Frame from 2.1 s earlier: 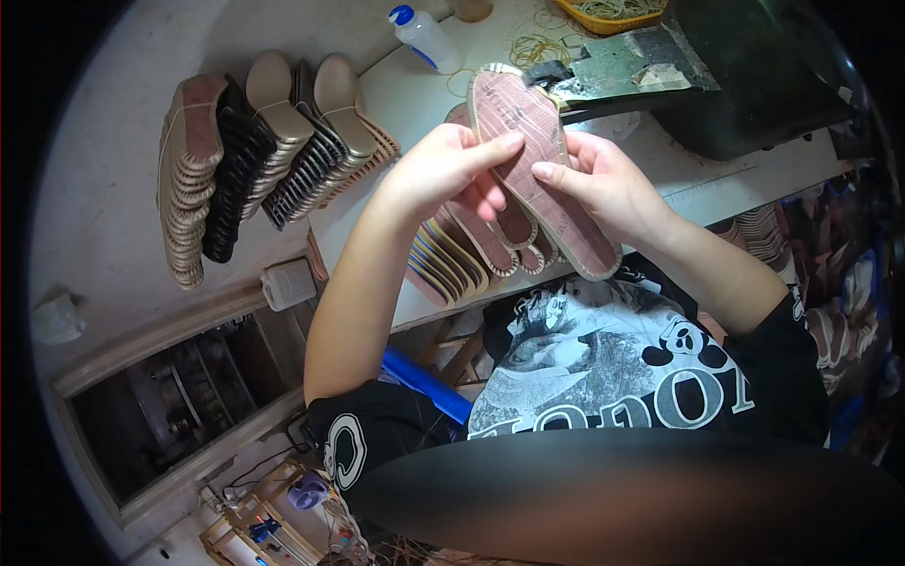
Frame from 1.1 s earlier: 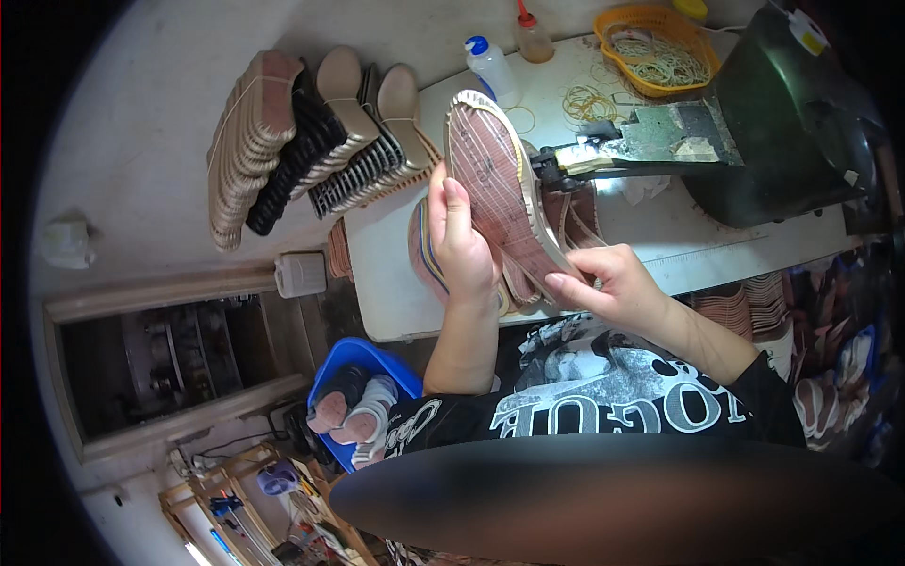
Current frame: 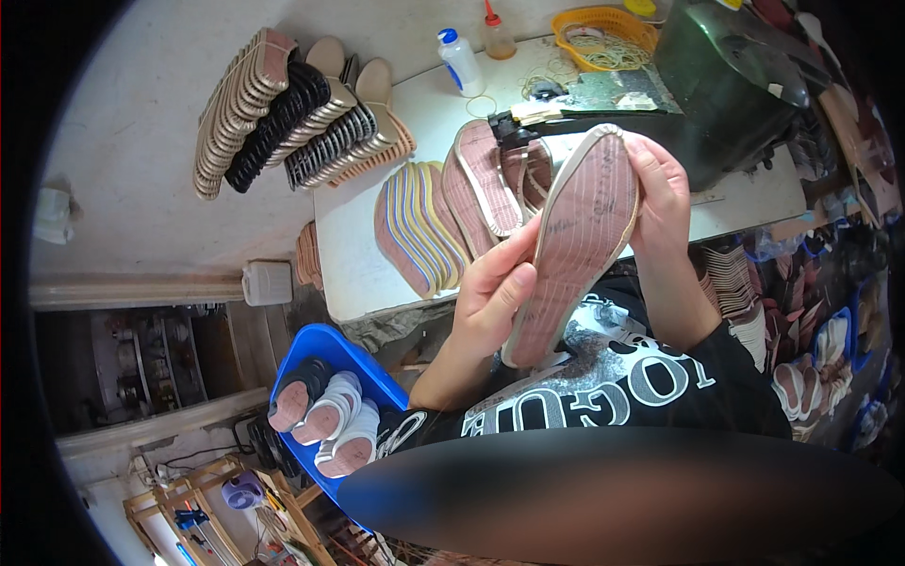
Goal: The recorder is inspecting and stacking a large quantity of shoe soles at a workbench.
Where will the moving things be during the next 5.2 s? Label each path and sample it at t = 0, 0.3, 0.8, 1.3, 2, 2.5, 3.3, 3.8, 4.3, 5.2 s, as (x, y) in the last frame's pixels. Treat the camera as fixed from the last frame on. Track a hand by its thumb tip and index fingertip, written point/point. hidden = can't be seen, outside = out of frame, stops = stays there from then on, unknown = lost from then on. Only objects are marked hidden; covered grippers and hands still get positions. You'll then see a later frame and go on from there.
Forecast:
pink insole with folded gold trim: (577, 241) (574, 229) (564, 217) (504, 188) (495, 236) (448, 255) (449, 244) (455, 248) (456, 243) (463, 240)
left hand: (524, 268)/(540, 218) (534, 268)/(528, 230) (525, 254)/(518, 239) (467, 237)/(469, 226) (451, 228)/(481, 203) (439, 240)/(467, 201) (400, 262)/(456, 205) (413, 275)/(471, 209) (425, 279)/(467, 202) (423, 282)/(476, 207)
right hand: (631, 146)/(607, 137) (633, 141)/(606, 133) (623, 160)/(601, 142) (521, 238)/(507, 204) (518, 245)/(506, 266) (499, 292)/(498, 273) (508, 310)/(513, 296) (507, 280)/(510, 271) stops

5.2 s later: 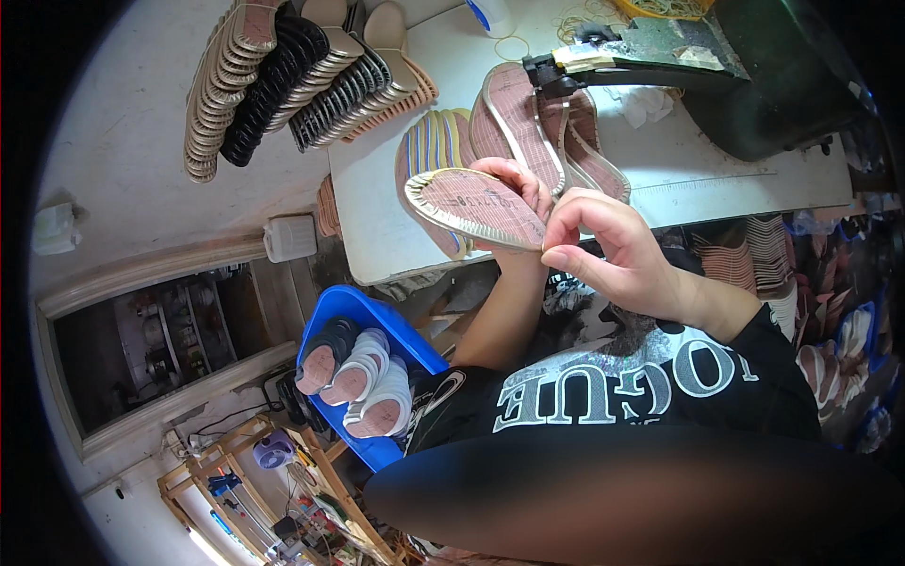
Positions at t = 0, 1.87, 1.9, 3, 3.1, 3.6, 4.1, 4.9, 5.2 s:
pink insole with folded gold trim: (495, 212) (508, 215) (515, 192) (558, 79) (555, 74) (508, 88) (691, 98) hidden hidden
pink insole with yellow-backed gold trim: hidden hidden hidden hidden hidden hidden (409, 181) (440, 164) (515, 145)
left hand: (450, 260)/(509, 169) (479, 288)/(472, 188) (469, 290)/(468, 176) (541, 34)/(534, 48) (536, 30)/(533, 47) (472, 61)/(479, 50) (461, 179)/(422, 176) (469, 197)/(401, 179) (479, 134)/(484, 105)
right hand: (550, 263)/(555, 248) (566, 269)/(536, 273) (569, 255)/(533, 251) (600, 134)/(573, 156) (594, 118)/(566, 142) (569, 167)/(564, 185) (736, 83)/(727, 54) (512, 240)/(502, 198) (559, 185)/(544, 168)

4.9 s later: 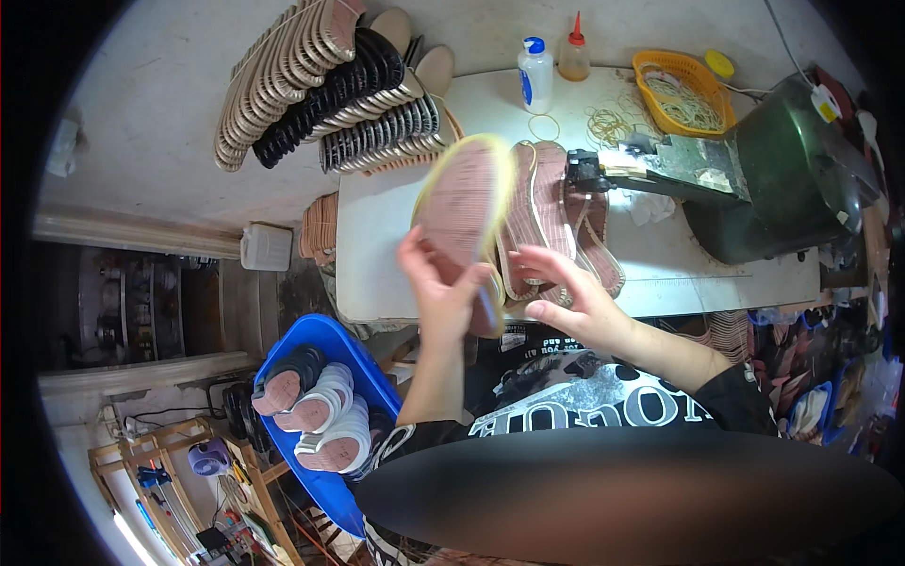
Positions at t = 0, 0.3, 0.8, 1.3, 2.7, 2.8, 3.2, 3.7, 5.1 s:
pink insole with yellow-backed gold trim: (464, 226) (550, 229) (579, 208) (599, 192) (580, 128) (582, 130) (582, 141) (548, 174) (599, 164)
left hand: (487, 266)/(420, 231) (522, 214)/(523, 185) (569, 203)/(551, 181) (560, 147)/(547, 140) (526, 88)/(514, 72) (500, 61)/(485, 51) (583, 158)/(579, 141) (582, 167)/(560, 166) (591, 140)/(575, 139)
right hand: (523, 314)/(519, 274) (578, 273)/(565, 255) (597, 233)/(592, 247) (643, 169)/(608, 185) (605, 190)/(578, 188) (608, 187)/(582, 186) (608, 181)/(578, 182) (622, 167)/(592, 178) (594, 213)/(573, 216)

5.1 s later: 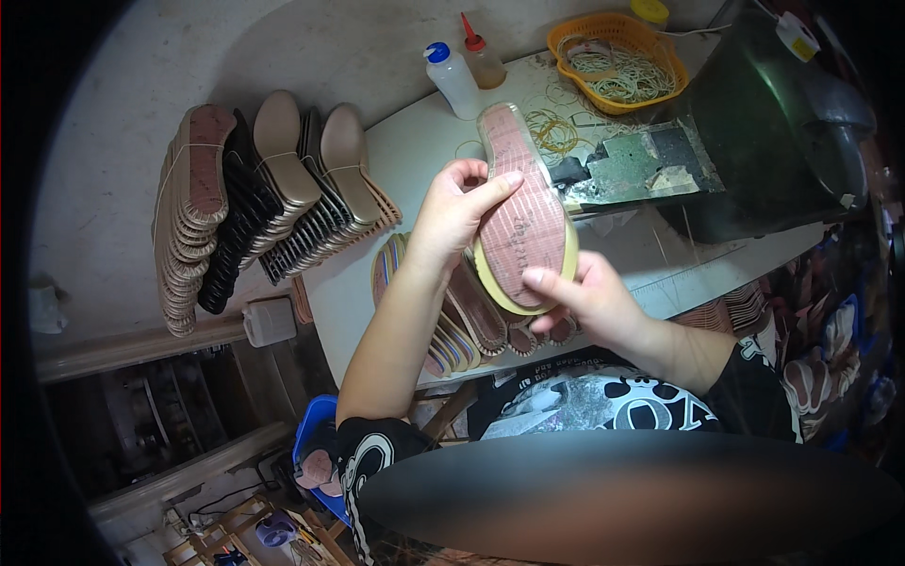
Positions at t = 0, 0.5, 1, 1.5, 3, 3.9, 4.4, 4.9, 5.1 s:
pink insole with yellow-backed gold trim: (523, 212) (508, 202) (498, 200) (503, 272) (454, 276) stops
pink insole with yellow-backed gold trim: (402, 321) (402, 321) (402, 321) hidden (392, 306) (546, 319) (543, 263) (546, 227) (540, 213)
left hand: (513, 175)/(500, 172) (515, 190)/(518, 136) (501, 192)/(484, 176) (517, 220)/(502, 232) (406, 307)/(378, 312) (542, 290)/(542, 237) (500, 207)/(483, 183) (496, 156)/(491, 148) (485, 137)/(491, 135)
right hand: (533, 268)/(516, 271) (540, 230)/(517, 249) (536, 228)/(510, 229) (541, 231)/(523, 234) (508, 310)/(514, 267) (561, 316)/(544, 310) (546, 220)/(546, 233) (592, 290)/(571, 294) (565, 278)/(544, 296)

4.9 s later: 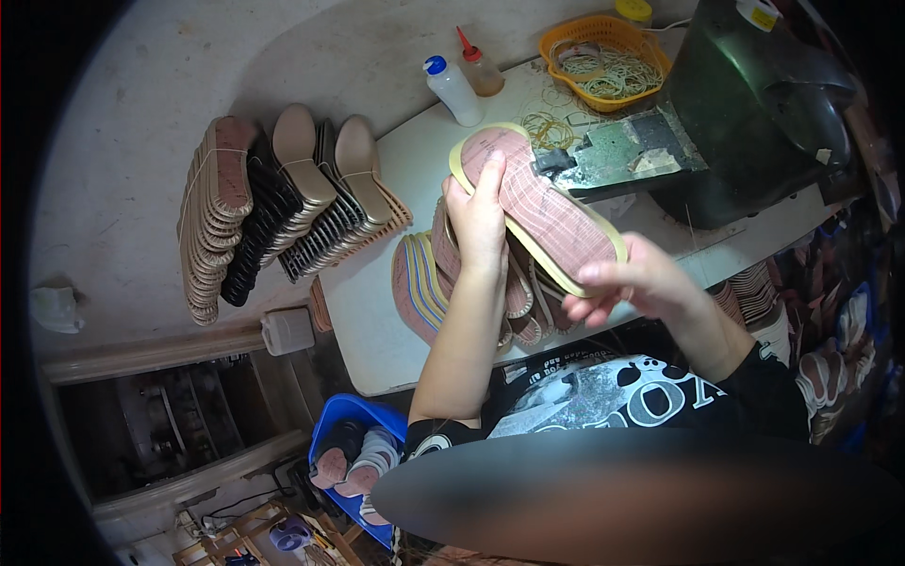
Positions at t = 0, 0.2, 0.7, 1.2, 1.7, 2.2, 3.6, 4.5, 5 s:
pink insole with yellow-backed gold trim: (534, 209) (528, 198) (506, 189) (484, 203) (500, 278) (554, 270) (510, 196) (484, 238) (534, 260)
left hand: (494, 156)/(490, 150) (483, 139)/(490, 137) (515, 186)/(502, 165) (500, 192)/(484, 189) (523, 216)/(519, 241) (528, 197)/(526, 237) (506, 161)/(466, 130) (511, 205)/(485, 200) (520, 190)/(511, 219)
right hand: (585, 270)/(568, 278) (560, 261)/(543, 280) (535, 217)/(510, 234) (537, 201)/(510, 220) (544, 200)/(526, 223) (552, 213)/(537, 227) (530, 238)/(515, 252) (536, 194)/(513, 207) (527, 247)/(516, 237)

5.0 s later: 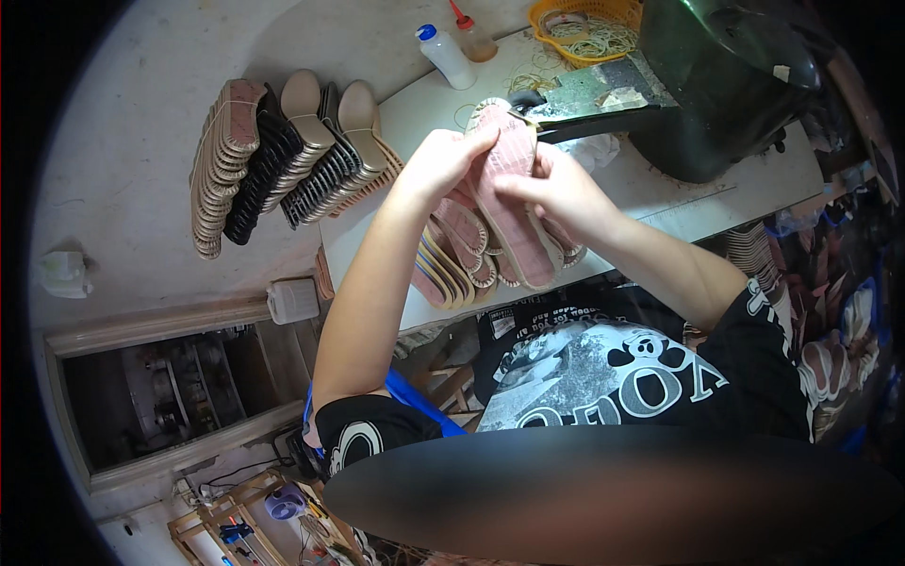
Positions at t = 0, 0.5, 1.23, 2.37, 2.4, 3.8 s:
pink insole with yellow-backed gold trim: (512, 195) (513, 173) (464, 189) (440, 211) (440, 211) hidden
pink insole with yellow-backed gold trim: hidden hidden hidden (407, 253) (399, 254) (502, 167)
left hand: (497, 131)/(492, 161) (499, 144)/(472, 165) (424, 138)/(450, 136) (422, 259)/(380, 263) (416, 261)/(374, 265) (468, 118)/(462, 117)
right hand: (501, 176)/(493, 172) (529, 189)/(517, 191) (476, 172)/(497, 235) (471, 272)/(501, 267) (471, 280)/(501, 275) (503, 138)/(506, 155)

